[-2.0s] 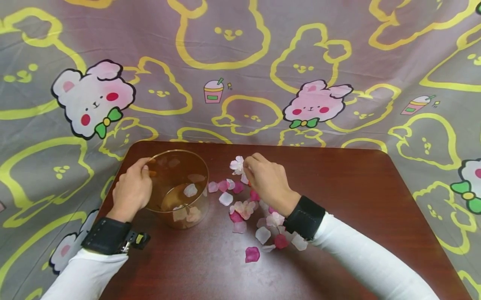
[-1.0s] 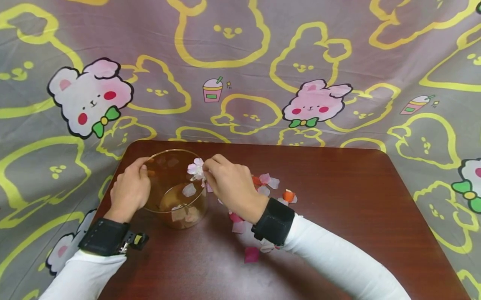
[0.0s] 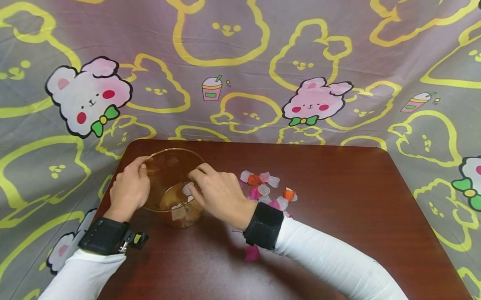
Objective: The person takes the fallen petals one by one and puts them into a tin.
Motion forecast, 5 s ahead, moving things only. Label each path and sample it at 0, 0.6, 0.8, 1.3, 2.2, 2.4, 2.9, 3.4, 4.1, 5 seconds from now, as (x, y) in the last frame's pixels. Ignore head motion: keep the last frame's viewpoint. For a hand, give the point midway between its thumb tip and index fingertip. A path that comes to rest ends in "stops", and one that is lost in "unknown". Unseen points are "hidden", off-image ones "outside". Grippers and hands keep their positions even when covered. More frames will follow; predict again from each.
white and pale pink blossom: (189, 191) (194, 209) stops
orange petal: (289, 194) (289, 194) (289, 194) (289, 194) (289, 194) (288, 194) (290, 194) (290, 193) (283, 184) (264, 180)
right hand: (183, 180) (210, 170) (223, 169) (247, 171) (275, 183) (277, 188) (279, 192) (279, 188) (271, 181) (255, 176)

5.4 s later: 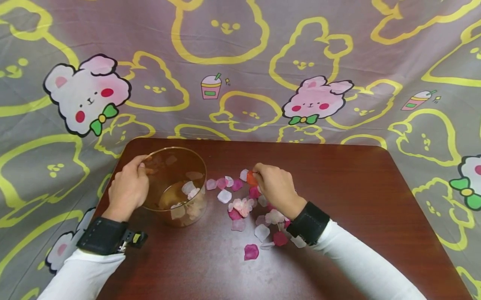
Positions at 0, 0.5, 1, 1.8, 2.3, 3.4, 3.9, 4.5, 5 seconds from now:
orange petal: (252, 178) (234, 177) (212, 175) (190, 182) (196, 205) stops
right hand: (242, 174) (225, 173) (205, 171) (184, 178) (183, 179) (232, 194) (248, 205) (247, 231) (250, 230)

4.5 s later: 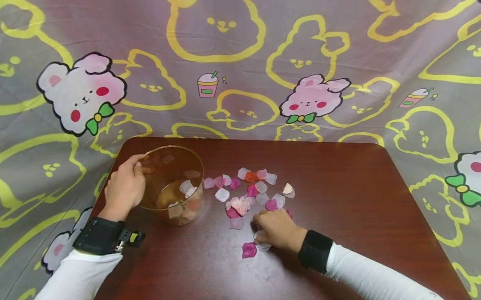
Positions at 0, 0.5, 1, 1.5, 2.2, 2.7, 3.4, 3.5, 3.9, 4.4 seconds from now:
white petal: (260, 236) (261, 236) (260, 228) (256, 212) (235, 196) (215, 187) (188, 181) (186, 182) (173, 194) (173, 194)
right hand: (244, 230) (247, 229) (246, 223) (244, 208) (225, 193) (208, 184) (183, 175) (181, 176) (179, 181) (194, 171)

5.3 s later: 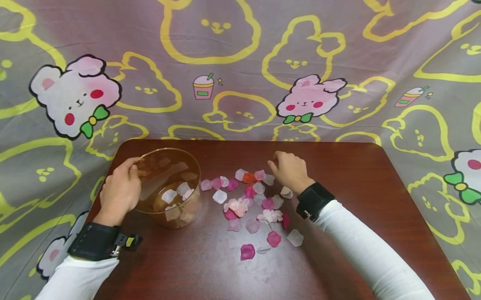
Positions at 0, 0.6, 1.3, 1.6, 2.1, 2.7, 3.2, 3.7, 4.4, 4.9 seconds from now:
pale peach petal: (286, 191) (285, 191) (286, 184) (280, 176) (249, 168) (195, 170) (183, 188) hidden hidden hidden
right hand: (260, 163) (274, 187) (278, 180) (270, 175) (240, 167) (189, 169) (178, 184) (198, 164) (251, 169) (269, 184)

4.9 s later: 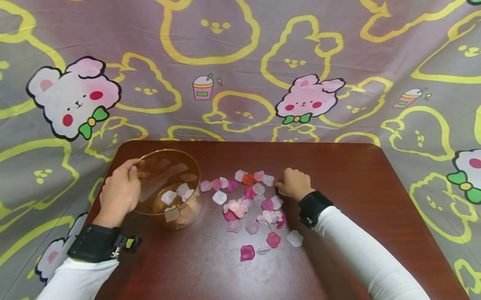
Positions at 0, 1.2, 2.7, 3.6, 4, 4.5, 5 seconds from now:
white petal: (282, 190) (263, 173) (186, 186) hidden hidden hidden hidden
white petal: (295, 238) (295, 238) (295, 238) (295, 238) (295, 238) (293, 237) (282, 221)
right hand: (269, 184) (253, 171) (183, 184) (256, 212) (278, 229) (281, 234) (268, 220)

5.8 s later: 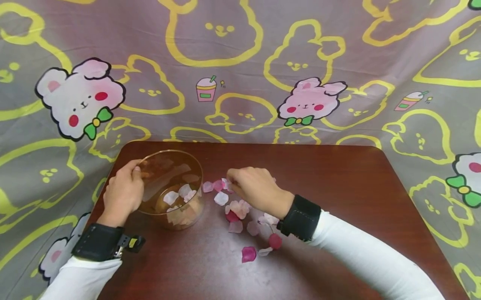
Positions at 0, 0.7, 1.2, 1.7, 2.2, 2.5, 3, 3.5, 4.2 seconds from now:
white petal: (232, 185) (173, 183) hidden hidden hidden hidden hidden hidden hidden
right hand: (220, 186) (166, 186) (172, 189) (213, 165) (249, 168) (260, 176) (263, 181) (267, 178) (255, 171)

